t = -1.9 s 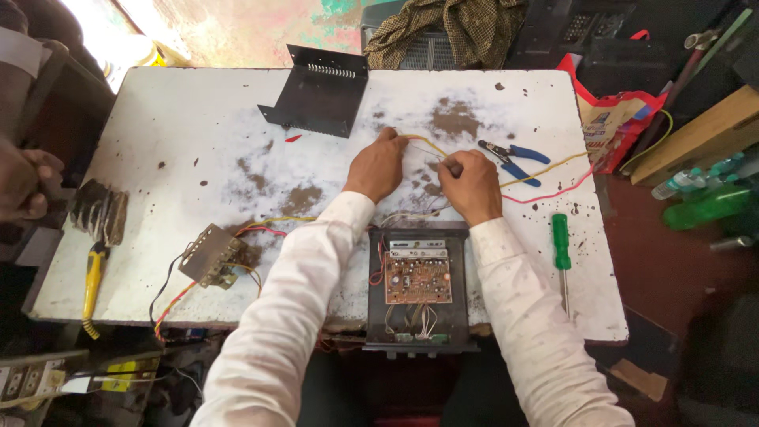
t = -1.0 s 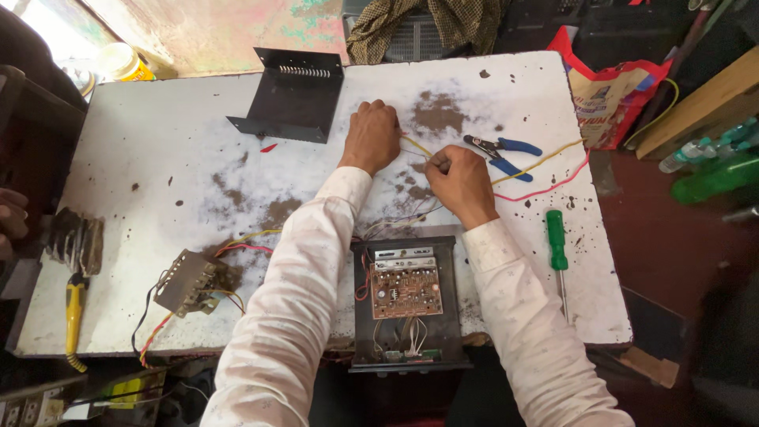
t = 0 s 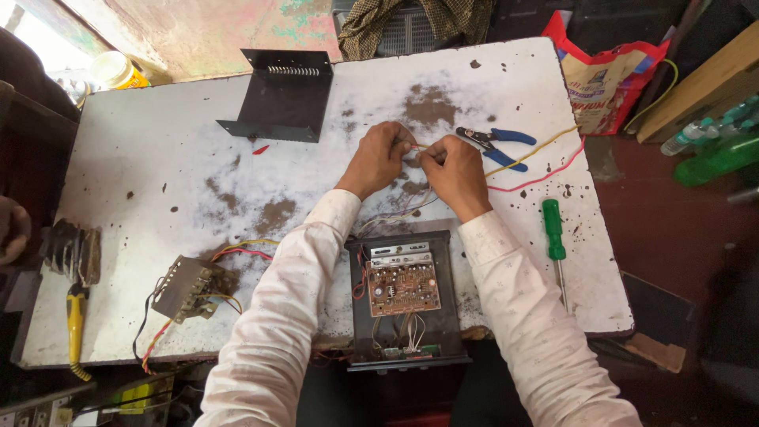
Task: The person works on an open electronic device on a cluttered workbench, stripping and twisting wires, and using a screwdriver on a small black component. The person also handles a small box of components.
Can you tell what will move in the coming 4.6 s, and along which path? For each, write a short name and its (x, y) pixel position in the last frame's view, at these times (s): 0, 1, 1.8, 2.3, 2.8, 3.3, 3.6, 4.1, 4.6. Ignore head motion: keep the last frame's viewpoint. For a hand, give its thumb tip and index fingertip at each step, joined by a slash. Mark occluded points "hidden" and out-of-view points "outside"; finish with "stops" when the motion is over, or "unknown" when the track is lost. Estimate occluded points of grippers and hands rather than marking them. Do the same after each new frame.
left hand: (407, 143)/(410, 142) (407, 145)/(410, 144) (410, 145)/(413, 147) (409, 144)/(413, 144) (414, 145)/(416, 146) (415, 145)/(417, 143) (419, 152)/(419, 146) stops
right hand: (421, 155)/(429, 157) (424, 155)/(432, 158) (422, 157)/(431, 160) (424, 156)/(431, 159) (422, 156)/(430, 159) (419, 154)/(426, 158) (413, 155)/(424, 159) (423, 148)/(418, 139) (431, 151)/(416, 143)

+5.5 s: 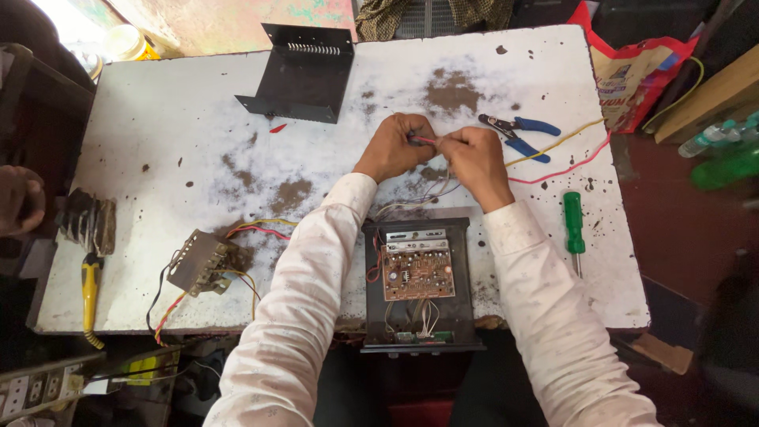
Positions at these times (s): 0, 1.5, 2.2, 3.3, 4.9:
yellow and red transformer wires: (423, 140) (429, 137) (430, 135) (366, 180) (366, 180)
left hand: (436, 150)/(430, 148) (445, 145)/(439, 142) (447, 144)/(438, 141) (343, 371)/(323, 405) (266, 354)/(258, 344)
right hand: (439, 141)/(440, 146) (453, 132)/(451, 126) (462, 117)/(469, 126) (572, 307)/(564, 299) (401, 322)/(409, 315)

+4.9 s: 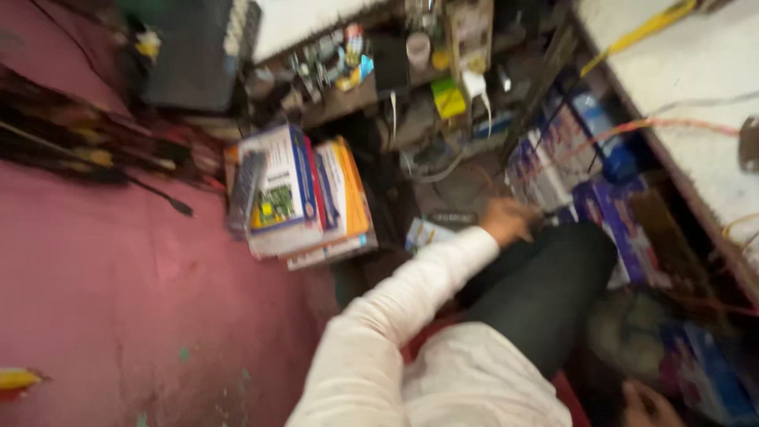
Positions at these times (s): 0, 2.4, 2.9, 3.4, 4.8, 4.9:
right hand: (624, 353)/(629, 358) (497, 286)/(508, 272) (497, 284)/(506, 268) (502, 283)/(508, 272) outside outside

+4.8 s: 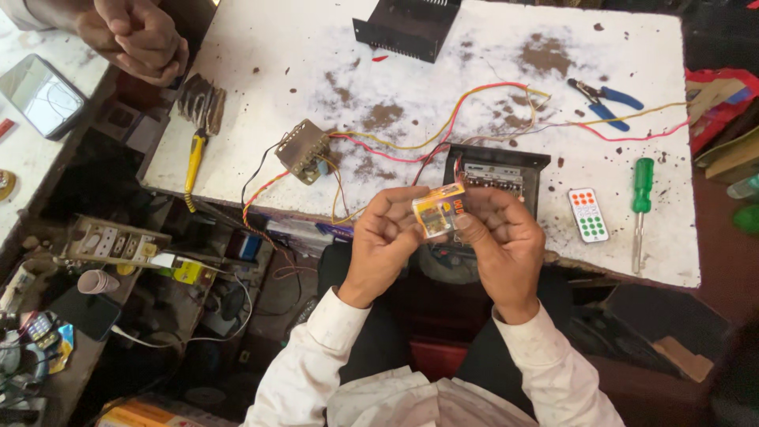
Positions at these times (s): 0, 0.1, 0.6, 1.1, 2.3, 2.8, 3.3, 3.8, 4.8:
small yellow-orange cardboard box: (438, 211) (434, 207) (384, 205) (358, 231) (320, 233) (334, 231) (353, 237) (247, 180) (253, 114)
clear plastic bag of components: hidden hidden hidden hidden hidden hidden hidden (420, 171) (357, 181)
left hand: (421, 228)/(422, 194) (420, 220)/(418, 191) (365, 209)/(373, 177) (346, 211)/(355, 204) (302, 209)/(308, 205) (318, 209)/(323, 203) (332, 210)/(338, 213) (222, 183)/(224, 170) (338, 200)/(327, 165)
right hand: (461, 219)/(467, 193) (453, 219)/(460, 196) (394, 224)/(407, 203) (371, 243)/(384, 230) (382, 234)/(379, 227) (353, 248)/(352, 220) (356, 251)/(366, 235) (440, 175)/(423, 166) (388, 154)/(387, 155)

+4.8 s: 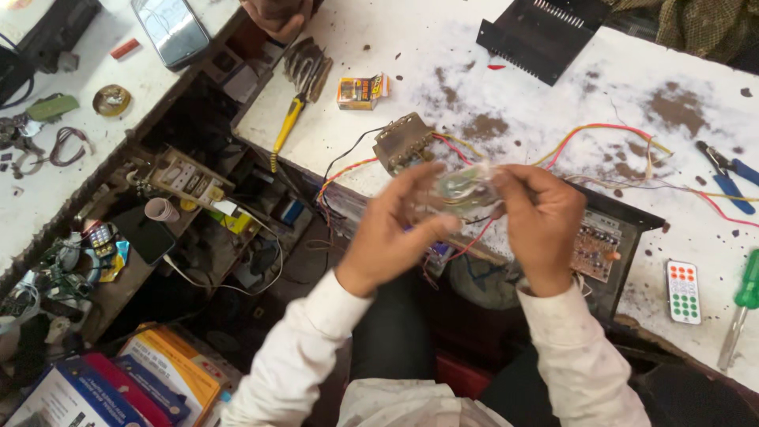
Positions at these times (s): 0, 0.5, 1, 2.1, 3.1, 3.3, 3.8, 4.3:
clear plastic bag of components: (458, 191) (438, 196) (441, 199) (505, 224) (526, 254) (551, 260) (534, 246) (521, 218)
left hand: (438, 207)/(433, 167) (410, 197)/(412, 167) (419, 180)/(419, 174) (501, 178)/(504, 176) (550, 237)/(585, 222) (538, 226)/(570, 216) (536, 232)/(564, 224) (534, 179)/(542, 181)
right hand: (499, 173)/(494, 172) (485, 176)/(469, 188) (490, 200)/(485, 199) (555, 231)/(510, 201) (571, 251)/(507, 213) (594, 263)/(528, 207) (519, 280)/(511, 271) (549, 254)/(531, 230)

